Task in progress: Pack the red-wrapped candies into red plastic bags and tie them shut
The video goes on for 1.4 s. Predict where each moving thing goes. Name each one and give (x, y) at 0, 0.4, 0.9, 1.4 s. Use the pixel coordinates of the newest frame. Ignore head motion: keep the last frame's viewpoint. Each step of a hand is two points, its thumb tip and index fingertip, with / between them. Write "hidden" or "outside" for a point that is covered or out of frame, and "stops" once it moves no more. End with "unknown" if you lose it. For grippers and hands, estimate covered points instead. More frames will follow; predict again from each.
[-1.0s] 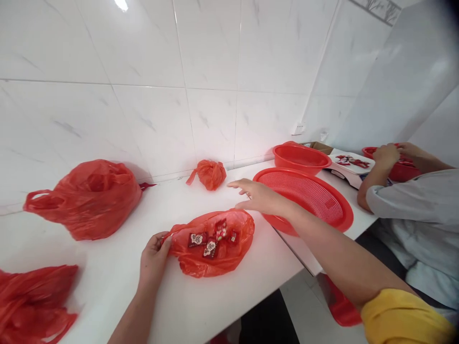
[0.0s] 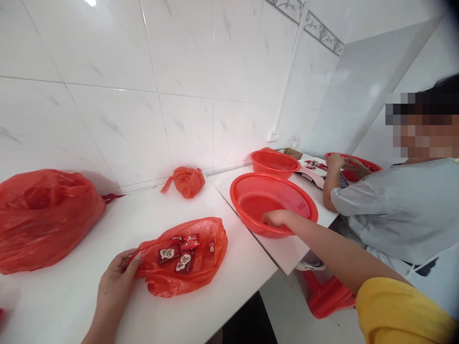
red plastic bag: (183, 256) (183, 257) (179, 253) (172, 241)
small red and gold candy: hidden (243, 188) (179, 231) (181, 223)
left hand: (141, 254)/(138, 251) (136, 252)/(124, 245) (193, 272)/(192, 249) (177, 263)/(176, 238)

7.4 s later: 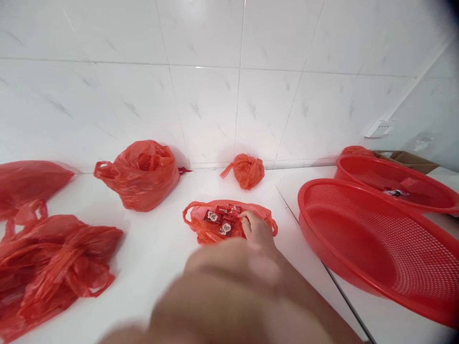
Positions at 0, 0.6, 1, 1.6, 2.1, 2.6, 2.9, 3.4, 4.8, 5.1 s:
bright red patterned candy: (235, 210) (235, 210) (235, 210) (232, 211) (238, 212) (228, 224) (232, 228) (237, 215) stops
small red and gold candy: (242, 218) (259, 209) (244, 218) (232, 236) stops
dark red candy with white label: (226, 227) (226, 227) (226, 227) (226, 227) (226, 227) (219, 230) (217, 234) hidden hidden (218, 226)
right hand: (245, 219)/(240, 218) (261, 210)/(254, 207) (249, 221)/(242, 214) (236, 215)/(231, 205) (241, 213)/(235, 209) (229, 228)/(224, 225) (227, 232)/(226, 230) (243, 222)/(239, 209) (255, 223)/(252, 227) (252, 226)/(249, 220)

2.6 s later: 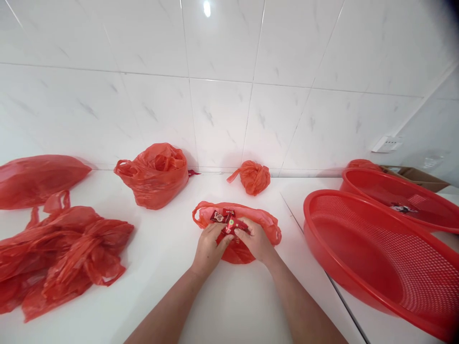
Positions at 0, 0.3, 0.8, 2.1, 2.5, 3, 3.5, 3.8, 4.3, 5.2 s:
bright red patterned candy: (236, 226) (239, 230) (243, 218) stops
left hand: (230, 235)/(231, 227) (228, 236)/(231, 233) (228, 227)/(224, 218) (225, 227)/(227, 225) (225, 227)/(227, 220) (233, 233)/(237, 231) (237, 240)/(241, 246) (234, 237)/(237, 242) (222, 232)/(226, 225) (222, 232)/(227, 227)
right hand: (237, 230)/(232, 227) (234, 234)/(233, 232) (249, 225)/(245, 213) (260, 228)/(258, 231) (257, 230)/(255, 225) (251, 225)/(254, 227) (251, 223)/(250, 226) (252, 223)/(248, 219) (242, 240)/(240, 237) (244, 225)/(241, 221)

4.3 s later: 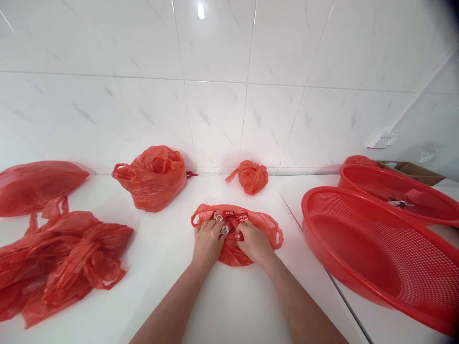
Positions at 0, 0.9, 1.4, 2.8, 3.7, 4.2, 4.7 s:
bright red patterned candy: (242, 218) (243, 220) (241, 219) (226, 226) (224, 234) (226, 237) (238, 225)
left hand: (221, 232)/(225, 225) (221, 232)/(227, 227) (223, 232)/(227, 227) (222, 227)/(223, 229) (219, 224)/(216, 236) (219, 226)/(218, 235) (207, 218)/(195, 207)
right hand: (241, 239)/(239, 237) (243, 224)/(240, 221) (243, 222)/(244, 217) (233, 229)/(232, 225) (233, 234)/(238, 241) (233, 234)/(239, 242) (255, 218)/(251, 216)

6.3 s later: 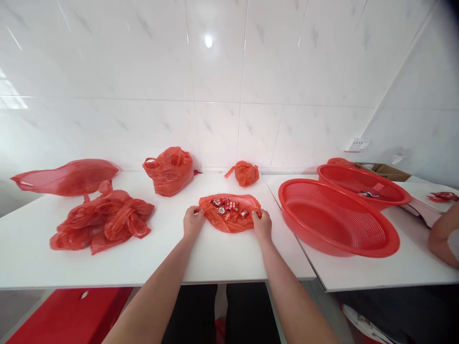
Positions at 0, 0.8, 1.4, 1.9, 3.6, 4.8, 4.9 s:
red plastic bag: (229, 213) (226, 197) (226, 201) (223, 206) (229, 207) (231, 212) (230, 210)
left hand: (202, 210)/(201, 212) (204, 159)/(200, 164) (192, 178)/(186, 162) (217, 205)/(217, 193) (215, 196)/(219, 198) stops
right hand: (254, 211)/(254, 215) (257, 177)/(258, 182) (265, 180)/(269, 169) (235, 204)/(237, 195) unknown

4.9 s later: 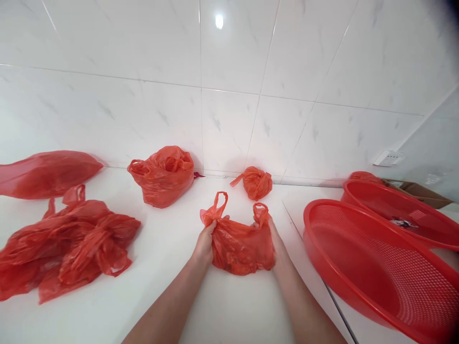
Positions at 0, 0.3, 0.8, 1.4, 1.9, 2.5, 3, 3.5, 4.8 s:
red plastic bag: (242, 246) (241, 249) (240, 258) (240, 259) (239, 266) (243, 265) (242, 261) (243, 263) (234, 229)
left hand: (218, 221)/(226, 219) (220, 223)/(217, 231) (223, 222)/(220, 232) (226, 229)/(222, 224) (238, 237)/(236, 236) (239, 234)/(233, 228) (228, 224)/(226, 231) (233, 229)/(229, 232) (202, 214)/(198, 216)
right hand: (262, 220)/(256, 229) (260, 221)/(255, 225) (260, 218)/(244, 220) (242, 236)/(239, 219) (231, 249)/(228, 234) (235, 232)/(236, 238) (251, 225)/(243, 236) (238, 239)/(239, 228) (279, 217)/(279, 216)

